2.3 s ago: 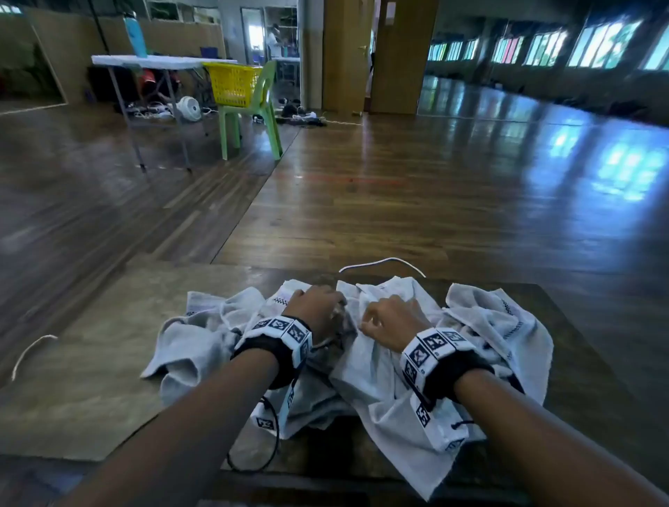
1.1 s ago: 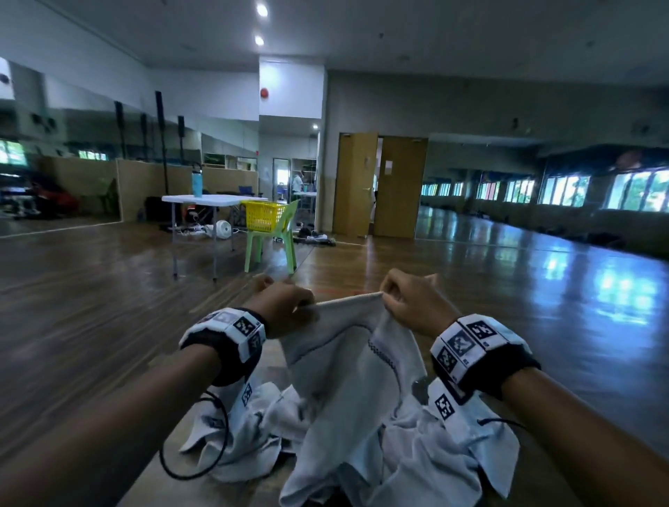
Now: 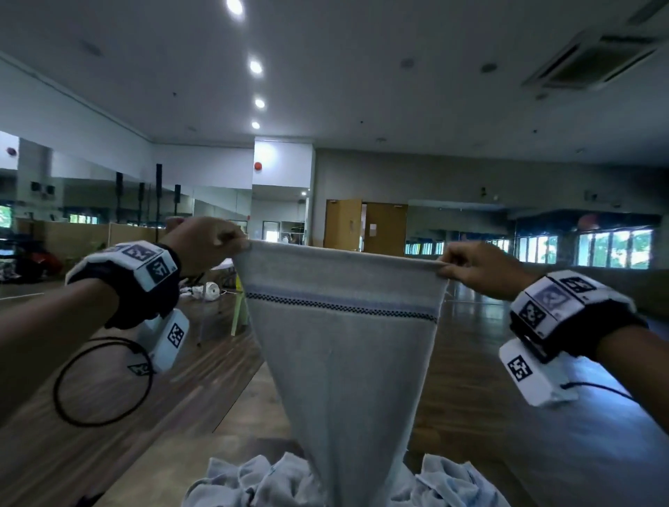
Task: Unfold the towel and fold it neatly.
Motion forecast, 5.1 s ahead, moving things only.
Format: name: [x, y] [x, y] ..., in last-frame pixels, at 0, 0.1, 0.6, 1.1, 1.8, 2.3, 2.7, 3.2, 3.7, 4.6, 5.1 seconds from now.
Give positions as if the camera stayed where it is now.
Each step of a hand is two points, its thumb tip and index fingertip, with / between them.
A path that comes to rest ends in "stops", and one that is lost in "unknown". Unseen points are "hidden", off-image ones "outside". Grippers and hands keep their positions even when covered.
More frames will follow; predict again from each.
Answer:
white towel with checkered stripe: [343, 376] [344, 364] [341, 340] [344, 370] [335, 385] outside outside outside outside outside outside
left hand: [247, 241]/[242, 245] [246, 218]/[241, 223] [252, 189]/[246, 194] [257, 217]/[260, 221] [255, 261]/[251, 266] [247, 429]/[249, 434] [255, 495]/[250, 506] [278, 472]/[277, 473] [282, 468]/[278, 470] [277, 476]/[273, 475] [282, 466]/[283, 462]
right hand: [434, 274]/[438, 276] [444, 246]/[446, 248] [444, 208]/[443, 205] [427, 225]/[431, 226] [420, 273]/[424, 273] [418, 441]/[417, 438] outside outside outside outside [393, 506]/outside

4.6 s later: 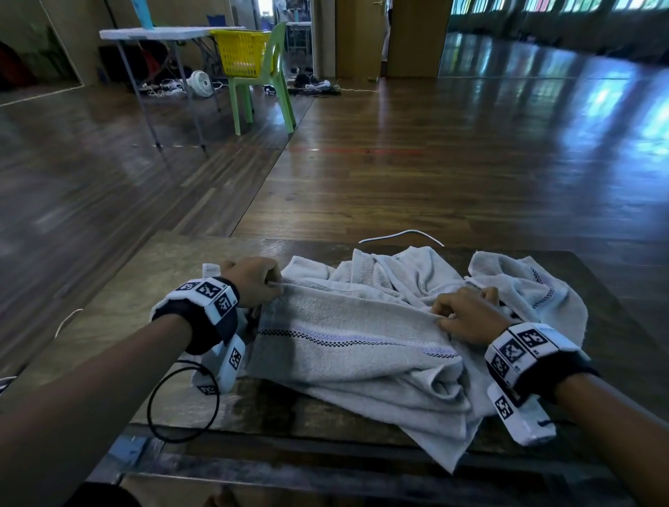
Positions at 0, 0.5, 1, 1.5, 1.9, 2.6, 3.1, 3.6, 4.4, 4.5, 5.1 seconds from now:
white towel with checkered stripe: [358, 351] [361, 339] [360, 343] [350, 361] [346, 404] [353, 267] [362, 393] [361, 369] [359, 366] [358, 361] [355, 386]
left hand: [282, 285]/[275, 286] [288, 274]/[288, 271] [284, 281]/[278, 278] [236, 289]/[242, 287] [193, 299]/[186, 293] [179, 196]/[165, 192] [245, 397]/[241, 382] [271, 328]/[269, 321] [266, 324]/[269, 320] [262, 320]/[267, 314] [233, 356]/[230, 350]
right hand: [435, 311]/[433, 314] [434, 311]/[432, 313] [438, 311]/[432, 314] [453, 320]/[453, 312] [523, 313]/[509, 303] [568, 183]/[567, 185] [487, 390]/[484, 390] [448, 323]/[440, 321] [440, 318]/[432, 321] [442, 316]/[436, 316] [488, 355]/[487, 350]

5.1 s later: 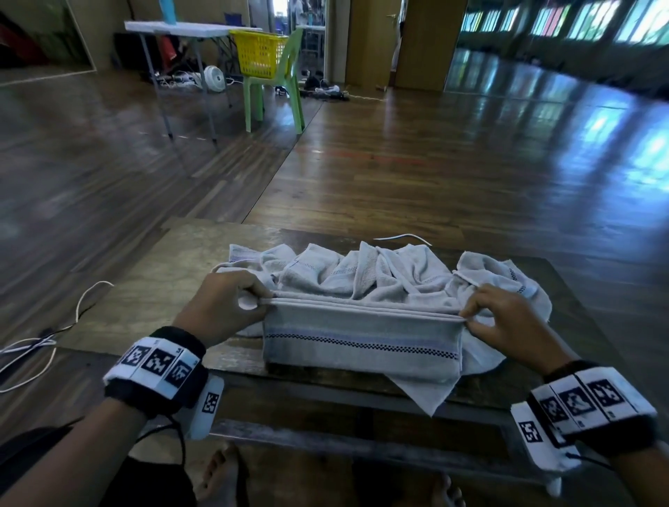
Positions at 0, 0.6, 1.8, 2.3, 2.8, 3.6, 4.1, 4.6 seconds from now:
white towel with checkered stripe: [362, 339] [379, 260] [378, 335] [360, 337] [395, 333] [378, 330] [368, 331] [369, 334]
left hand: [269, 310]/[269, 303] [278, 247]/[280, 245] [322, 382]/[320, 378] [297, 360]/[283, 364] [306, 365]/[286, 378] [339, 338]/[337, 326] [408, 374]/[404, 360] [417, 377]/[412, 371]
right hand: [466, 325]/[464, 319] [492, 256]/[484, 250] [457, 372]/[451, 370] [391, 311]/[389, 313] [298, 306]/[293, 300] [375, 265]/[369, 269] [405, 299]/[403, 294] [403, 309]/[407, 313]

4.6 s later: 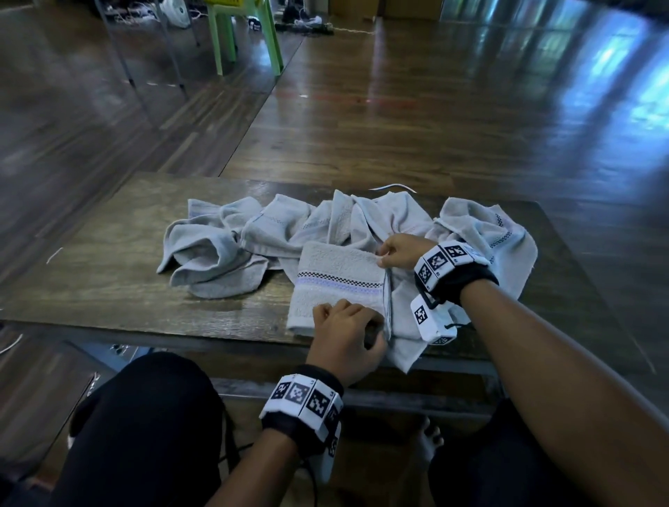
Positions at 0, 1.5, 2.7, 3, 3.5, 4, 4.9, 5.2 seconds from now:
white towel with checkered stripe: [340, 290] [322, 264] [341, 322] stops
left hand: [386, 333]/[383, 326] [292, 227]/[277, 224] [305, 279]/[303, 278] [308, 276]/[310, 275] [303, 275]/[301, 280] [301, 273]/[301, 271] [313, 296]/[300, 270] [293, 291]/[289, 288]
right hand: [378, 262]/[383, 265] [379, 245]/[376, 231] [373, 280]/[374, 274] [373, 279]/[377, 271] [371, 277]/[377, 272] [368, 274]/[367, 276] [360, 308]/[371, 275] [377, 294]/[387, 289]

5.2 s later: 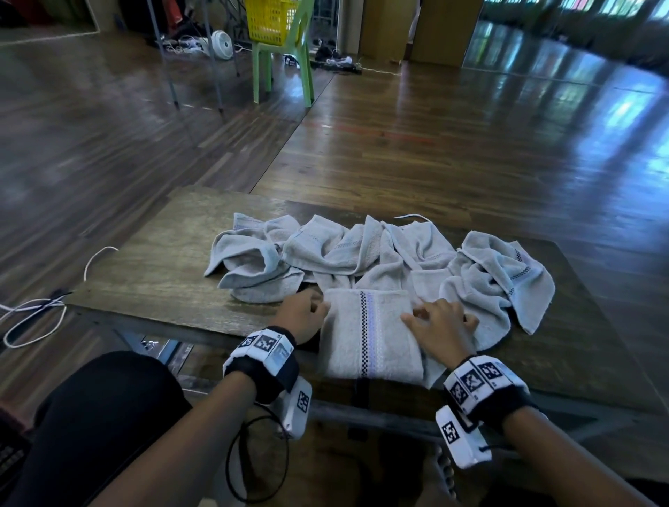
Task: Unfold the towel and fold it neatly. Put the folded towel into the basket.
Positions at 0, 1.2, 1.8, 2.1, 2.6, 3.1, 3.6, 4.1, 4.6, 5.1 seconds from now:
white towel with checkered stripe: [370, 335] [340, 362] [245, 296] outside outside outside outside outside stops
left hand: [328, 302]/[322, 300] [307, 322]/[310, 319] [165, 245]/[173, 238] outside outside outside outside outside outside outside
right hand: [404, 312]/[412, 310] [386, 344]/[380, 353] [320, 239]/[311, 249] [113, 230]/[103, 242] outside outside [13, 481]/[11, 489] [24, 473]/[26, 472] [16, 502]/outside [11, 503]/[4, 476]

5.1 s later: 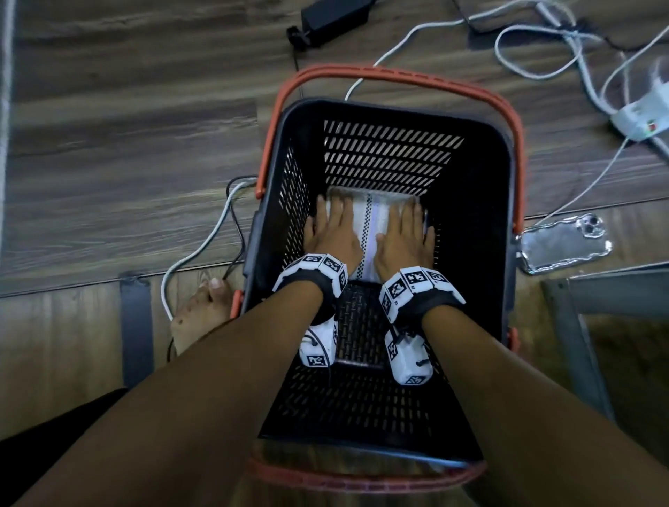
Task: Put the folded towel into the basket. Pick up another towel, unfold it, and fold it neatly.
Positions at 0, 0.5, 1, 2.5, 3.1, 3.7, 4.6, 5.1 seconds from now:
white towel with checkered stripe: [369, 235] [369, 285] [369, 285] hidden hidden hidden hidden hidden
left hand: [351, 233]/[346, 197] [414, 187]/[385, 194] unknown
right hand: [385, 235]/[400, 202] [514, 253]/[527, 236] unknown

